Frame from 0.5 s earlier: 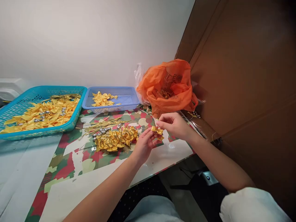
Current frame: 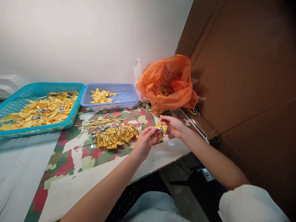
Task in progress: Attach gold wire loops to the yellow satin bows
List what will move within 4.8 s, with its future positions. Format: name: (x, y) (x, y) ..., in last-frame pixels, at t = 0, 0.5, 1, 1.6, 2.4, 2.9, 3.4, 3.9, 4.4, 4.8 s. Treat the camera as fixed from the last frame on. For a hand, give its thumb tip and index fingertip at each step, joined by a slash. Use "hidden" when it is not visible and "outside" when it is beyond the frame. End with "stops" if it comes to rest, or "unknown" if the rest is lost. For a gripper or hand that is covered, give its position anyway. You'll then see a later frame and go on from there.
bunch of yellow bows with gold loops: (157, 134) (152, 136) (155, 134) (160, 132) (159, 133) (158, 133) (153, 125) (154, 127) (153, 128) (148, 128)
yellow satin bow with gold loop: hidden hidden hidden hidden (170, 90) (162, 88) (158, 114) (158, 118) (156, 120) (154, 122)
left hand: (158, 128)/(157, 131) (154, 127)/(155, 128) (159, 129)/(159, 130) (159, 129)/(159, 125) (156, 130)/(158, 126) (155, 129)/(157, 125) (154, 125)/(153, 122) (156, 126)/(155, 124) (156, 127)/(155, 128) (157, 127)/(153, 129)

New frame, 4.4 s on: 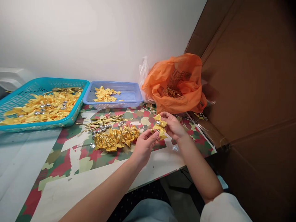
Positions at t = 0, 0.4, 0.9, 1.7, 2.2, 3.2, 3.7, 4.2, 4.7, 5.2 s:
bunch of yellow bows with gold loops: (156, 133) (151, 132) (151, 136) (155, 135) (152, 133) (158, 133) (158, 133) (153, 133) (161, 137) (162, 137)
yellow satin bow with gold loop: (160, 124) (158, 126) (156, 126) (165, 131) (166, 132) (169, 133) (168, 134) (165, 136) (168, 143) (175, 137)
left hand: (160, 132)/(158, 132) (161, 133)/(156, 133) (155, 126)/(158, 133) (161, 134)/(158, 127) (158, 131)/(155, 128) (164, 136)/(163, 128) (162, 135)/(161, 127) (157, 132)/(157, 129) (169, 139)/(167, 138) (163, 136)/(162, 134)
right hand: (159, 118)/(161, 116) (152, 129)/(156, 123) (156, 127)/(157, 126) (163, 132)/(163, 129) (165, 125)/(165, 122) (168, 127)/(170, 120) (165, 129)/(168, 122) (171, 135)/(165, 129) (170, 135)/(163, 138) (183, 123)/(183, 125)

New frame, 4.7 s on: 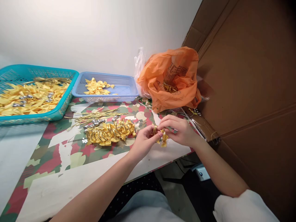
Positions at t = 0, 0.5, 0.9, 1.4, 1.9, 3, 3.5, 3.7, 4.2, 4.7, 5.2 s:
yellow satin bow with gold loop: (163, 137) (171, 130) (168, 137) (173, 138) (162, 138) (160, 136) stops
small thread snips: (180, 130) (180, 130) (180, 130) (180, 130) (180, 130) (180, 119) (168, 130) (168, 130) (167, 132) (172, 128) (169, 132)
left hand: (165, 132)/(163, 132) (159, 130)/(158, 128) (161, 133)/(161, 132) (165, 134)/(162, 131) (165, 135)/(164, 136) (163, 133)/(160, 133) (164, 134)/(160, 133) (165, 135)/(160, 133) (165, 136)/(161, 134) (163, 132)/(159, 133) (162, 129)/(160, 133)
right hand: (165, 129)/(159, 131) (179, 117)/(179, 119) (170, 133)/(169, 131) (170, 133)/(168, 134) (174, 128)/(173, 128) (179, 122)/(179, 126) (171, 132)/(168, 135) (170, 132)/(169, 136) (168, 132)/(170, 137) (174, 130)/(173, 135) (169, 136)/(169, 133)

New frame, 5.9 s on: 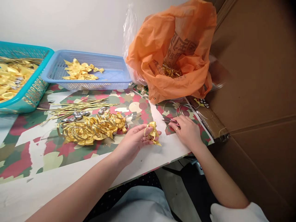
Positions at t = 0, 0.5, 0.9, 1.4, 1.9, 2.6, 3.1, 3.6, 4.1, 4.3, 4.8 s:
bunch of yellow bows with gold loops: (152, 133) (149, 127) (150, 132) (148, 124) (144, 121) (154, 133) (151, 129) (150, 129) (149, 128) (148, 128) (147, 128)
yellow satin bow with gold loop: (154, 133) (156, 128) (166, 125) (162, 143) (163, 134) (160, 137) (160, 132) (159, 131) (158, 131) (158, 130) (156, 128)
left hand: (155, 127)/(155, 130) (156, 127)/(154, 129) (156, 126)/(155, 131) (147, 120)/(149, 124) (144, 119)/(145, 117) (161, 135)/(163, 136) (163, 136)/(162, 128) (162, 136)/(163, 130) (162, 134)/(162, 128) (160, 132)/(159, 124) (159, 134)/(157, 126)
right hand: (170, 123)/(172, 122) (153, 139)/(155, 138) (166, 123)/(167, 126) (160, 127)/(160, 126) (166, 122)/(168, 129) (161, 124)/(164, 129) (164, 131)/(162, 129) (163, 131)/(163, 132) (161, 127)/(161, 132) (162, 125)/(159, 129) (160, 128)/(158, 130)

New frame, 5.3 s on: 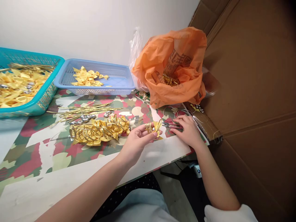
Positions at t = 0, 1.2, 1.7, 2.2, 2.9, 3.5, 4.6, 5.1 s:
yellow satin bow with gold loop: (158, 128) (158, 129) (159, 130) (160, 131) (161, 132) (161, 134) (160, 134) (159, 131)
small thread snips: (173, 126) (166, 130) (165, 132) (166, 131) (166, 132) (167, 133) (167, 132) (174, 125)
left hand: (159, 132)/(158, 125) (162, 133)/(160, 128) (162, 133)/(160, 129) (162, 134)/(161, 129) (164, 135)/(161, 130) (163, 136)/(163, 129) (164, 136)/(162, 131) (162, 133)/(160, 130)
right hand: (172, 127)/(172, 122) (171, 134)/(165, 128) (172, 135)/(165, 131) (172, 134)/(166, 131) (172, 135)/(166, 129) (172, 135)/(166, 132) (169, 133)/(166, 135) (174, 126)/(173, 123)

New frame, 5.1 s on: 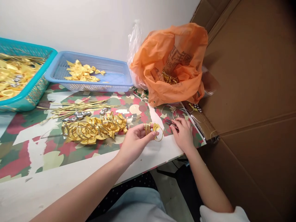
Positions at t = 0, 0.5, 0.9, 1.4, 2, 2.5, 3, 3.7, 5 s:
bunch of yellow bows with gold loops: (148, 129) (148, 132) (149, 129) (149, 129) (154, 134) (152, 129) (141, 123) (141, 130) (148, 133)
yellow satin bow with gold loop: (157, 130) (167, 128) (157, 125) (154, 129) hidden hidden hidden hidden hidden
small thread snips: (173, 124) (178, 127) (186, 133) (186, 133) (186, 133) (186, 133) hidden hidden hidden
yellow satin bow with gold loop: hidden hidden hidden hidden (169, 77) (169, 73) (150, 120) (158, 136) (154, 132)
left hand: (160, 132)/(157, 129) (151, 122)/(155, 127) (149, 125)/(157, 125) (153, 129)/(156, 124) (154, 127)/(150, 133) (151, 127)/(149, 125) (151, 126)/(145, 118) (149, 127)/(146, 123) (151, 125)/(148, 132)
right hand: (172, 126)/(171, 122) (171, 122)/(170, 124) (155, 131)/(151, 130) (158, 127)/(154, 130) (175, 84)/(172, 84) (177, 65)/(175, 71) (154, 112)/(155, 118) (155, 117)/(161, 125) (159, 127)/(158, 121)

